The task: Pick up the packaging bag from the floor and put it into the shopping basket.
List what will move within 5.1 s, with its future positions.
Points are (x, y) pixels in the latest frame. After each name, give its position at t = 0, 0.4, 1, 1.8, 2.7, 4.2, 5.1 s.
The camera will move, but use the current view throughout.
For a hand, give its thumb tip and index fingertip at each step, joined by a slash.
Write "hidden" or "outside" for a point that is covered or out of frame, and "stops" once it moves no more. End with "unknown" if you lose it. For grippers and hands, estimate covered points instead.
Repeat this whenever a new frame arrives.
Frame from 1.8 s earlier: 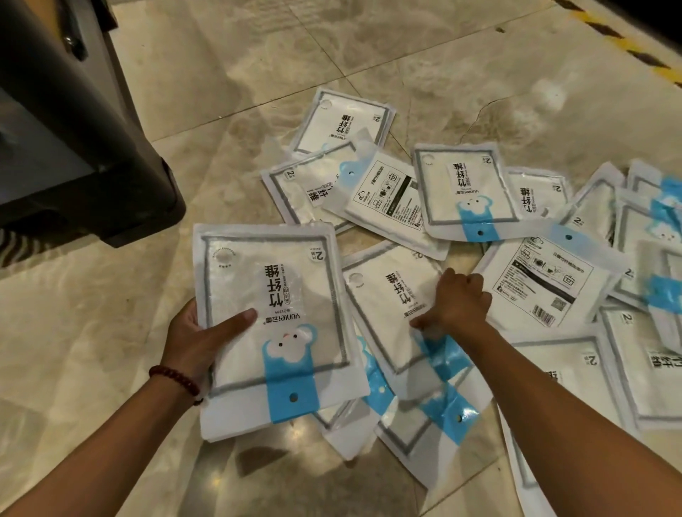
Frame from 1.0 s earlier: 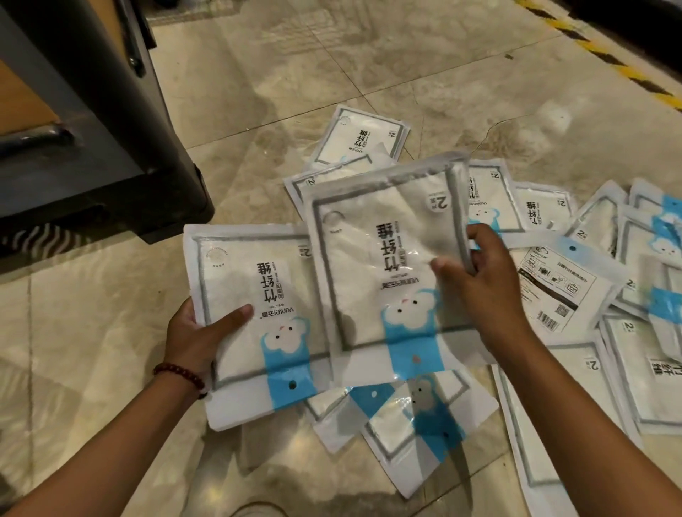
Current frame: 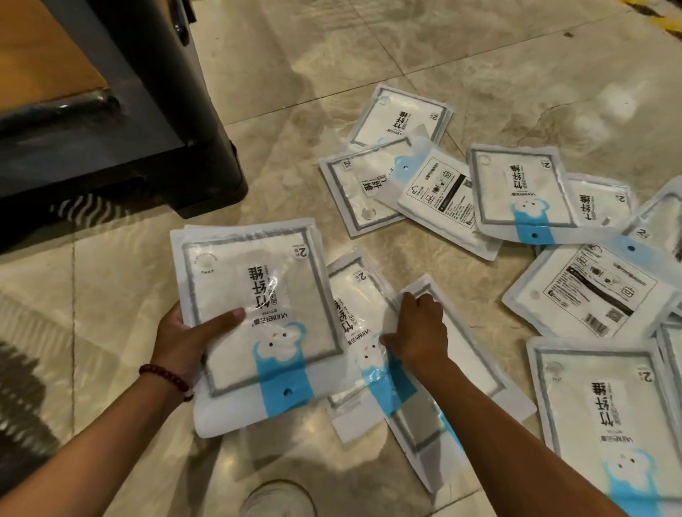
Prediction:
stack of white and blue packaging bags: (256, 328) (253, 326) (28, 251) hidden outside hidden hidden
white and blue packaging bag: (266, 322) (263, 320) (40, 235) hidden outside outside hidden
white and blue packaging bag: (360, 339) (362, 336) (370, 179) hidden hidden outside outside
left hand: (241, 314)/(226, 292) (236, 313)/(221, 290) outside unknown
right hand: (379, 333)/(405, 299) (390, 326)/(399, 319) (426, 197)/(452, 186) unknown

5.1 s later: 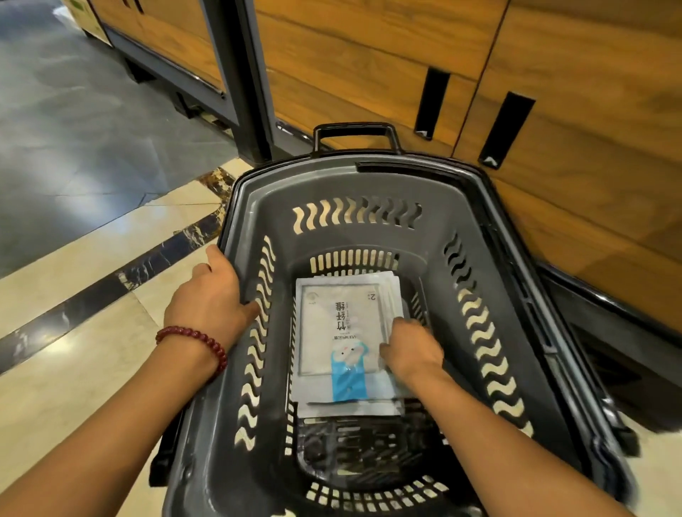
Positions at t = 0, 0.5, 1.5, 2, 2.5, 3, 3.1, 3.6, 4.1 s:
white and blue packaging bag: (343, 336) (458, 442) hidden hidden hidden hidden hidden hidden hidden
left hand: (255, 299)/(219, 250) outside outside outside outside outside outside outside outside
right hand: (387, 338)/(395, 324) outside outside outside outside outside outside outside outside

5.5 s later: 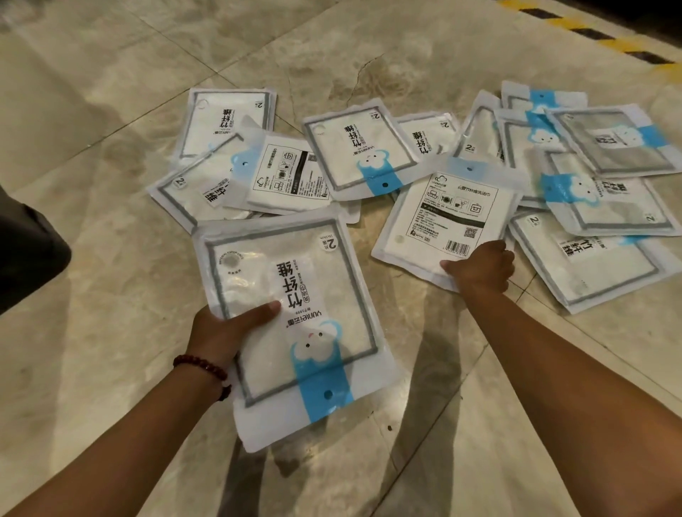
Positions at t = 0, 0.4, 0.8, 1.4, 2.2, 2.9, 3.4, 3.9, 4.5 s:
white and blue packaging bag: (296, 322) (287, 322) (262, 337) (282, 388) (268, 354) (259, 390) (207, 418) hidden hidden
white packaging bag with barcode label: (450, 219) (471, 234) (343, 281) (242, 293) (234, 271) (231, 300) (187, 306) outside hidden
white and blue packaging bag: (360, 147) (360, 147) (360, 147) (360, 147) (355, 156) (343, 253) (330, 272) (118, 135) hidden
left hand: (278, 306)/(264, 295) (269, 305)/(252, 298) (245, 274)/(250, 292) (222, 291)/(208, 275) (216, 267)/(203, 254) (209, 297)/(198, 282) (164, 302)/(153, 283) outside unknown
right hand: (445, 262)/(495, 249) (486, 271)/(505, 251) (391, 299)/(396, 270) (336, 239)/(344, 231) (354, 207)/(350, 210) (352, 255)/(386, 219) (354, 260)/(363, 252) (140, 124)/(144, 100) unknown

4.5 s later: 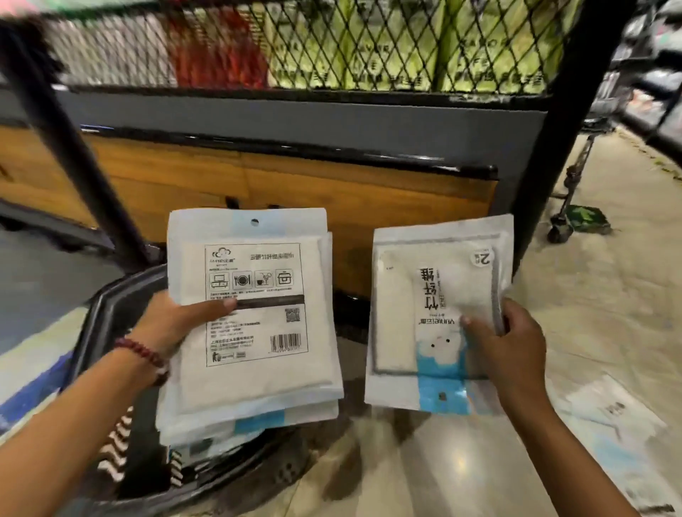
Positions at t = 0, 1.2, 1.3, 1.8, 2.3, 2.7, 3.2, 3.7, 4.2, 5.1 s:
white and blue packaging bag: (254, 423) (215, 419) (219, 421) (226, 430) (202, 414) hidden hidden hidden hidden hidden
white packaging bag with barcode label: (252, 314) (205, 365) (208, 372) (216, 382) (194, 371) hidden hidden hidden hidden hidden
white and blue packaging bag: (439, 314) (308, 330) (312, 333) (315, 343) (307, 339) (238, 368) (226, 401) (319, 499) stops
black plastic shopping basket: (192, 405) (192, 405) (192, 405) (192, 405) (192, 405) (192, 405) (192, 405) (217, 379) (216, 364) (262, 413)
left hand: (241, 308)/(231, 285) (196, 363)/(191, 361) (200, 369)/(194, 367) (204, 378)/(185, 376) (172, 336)/(167, 317) (113, 374)/(76, 355) (111, 376)/(81, 363) (110, 373)/(75, 361) (109, 384)/(76, 371) (166, 514)/(92, 481)
right hand: (458, 314)/(467, 309) (284, 307)/(292, 303) (283, 308)/(292, 304) (275, 311)/(282, 305) (270, 309)/(278, 305) (221, 338)/(231, 333) (210, 358)/(216, 350) (187, 437)/(216, 441) (222, 460)/(241, 468) outside

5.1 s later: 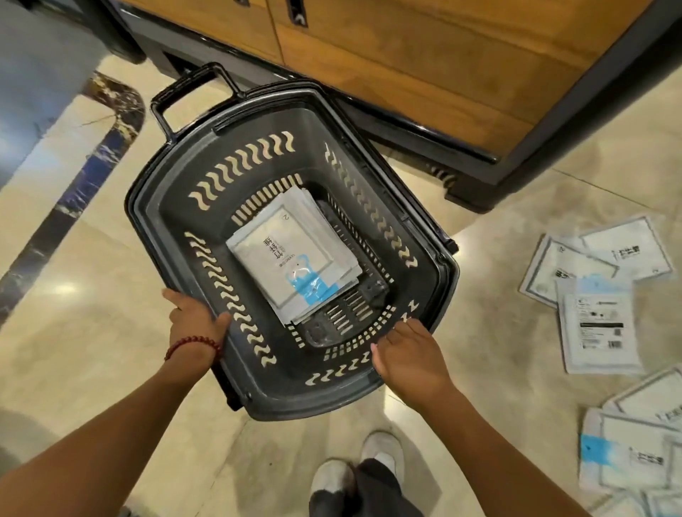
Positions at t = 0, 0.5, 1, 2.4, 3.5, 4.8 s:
black plastic shopping basket: (293, 245) (365, 302) (409, 333) (561, 395) stops
white and blue packaging bag: (629, 453) (629, 453) (629, 453) (629, 453) (627, 460) (611, 411)
white and blue packaging bag: hidden outside outside outside outside (654, 451)
left hand: (228, 314)/(164, 291) (291, 361)/(245, 322) (359, 410)/(304, 374) outside (624, 435)/(613, 419) (600, 402)/(582, 387)
right hand: (373, 343)/(388, 362) (436, 450)/(445, 472) (535, 492)/(543, 511) outside (641, 469)/(666, 465) (658, 457)/outside

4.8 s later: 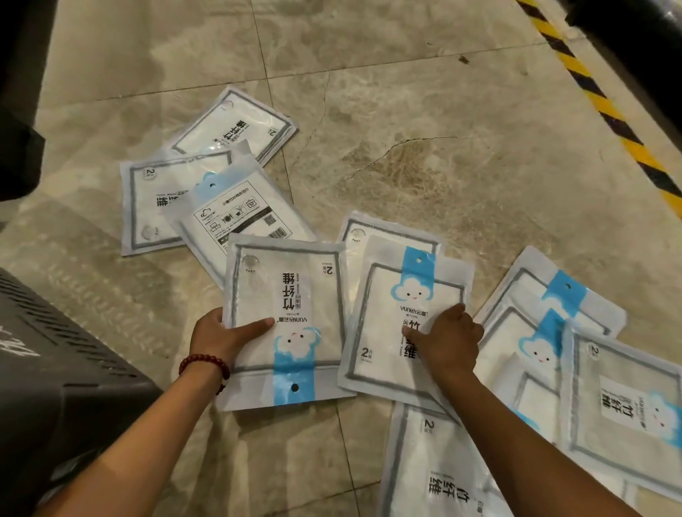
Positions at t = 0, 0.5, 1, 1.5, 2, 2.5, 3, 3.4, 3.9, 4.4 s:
white and blue packaging bag: (288, 320) (280, 322) (273, 333) (267, 328) (253, 293) (210, 312) hidden hidden hidden hidden
white and blue packaging bag: (407, 320) (405, 325) (397, 328) (387, 341) (386, 278) (300, 300) (265, 323) (256, 328) (254, 321) hidden
white and blue packaging bag: (384, 237) (384, 237) (384, 237) (384, 237) (384, 237) (384, 237) (385, 289) (379, 286) (395, 227) (273, 320)
left hand: (272, 319)/(250, 316) (265, 323)/(247, 315) (257, 333)/(241, 326) (250, 329)/(234, 319) (230, 299)/(213, 284) (246, 275)/(249, 278) (243, 317)/(224, 303) (233, 321)/(214, 304) (233, 314)/(215, 301) (217, 296)/(227, 295)
right hand: (404, 326)/(462, 307) (399, 331)/(465, 312) (405, 328)/(463, 324) (418, 333)/(438, 335) (415, 270)/(427, 245) (340, 273)/(354, 257) (386, 307)/(431, 314) (390, 307)/(420, 299) (416, 251)/(435, 235) (300, 316)/(319, 292)

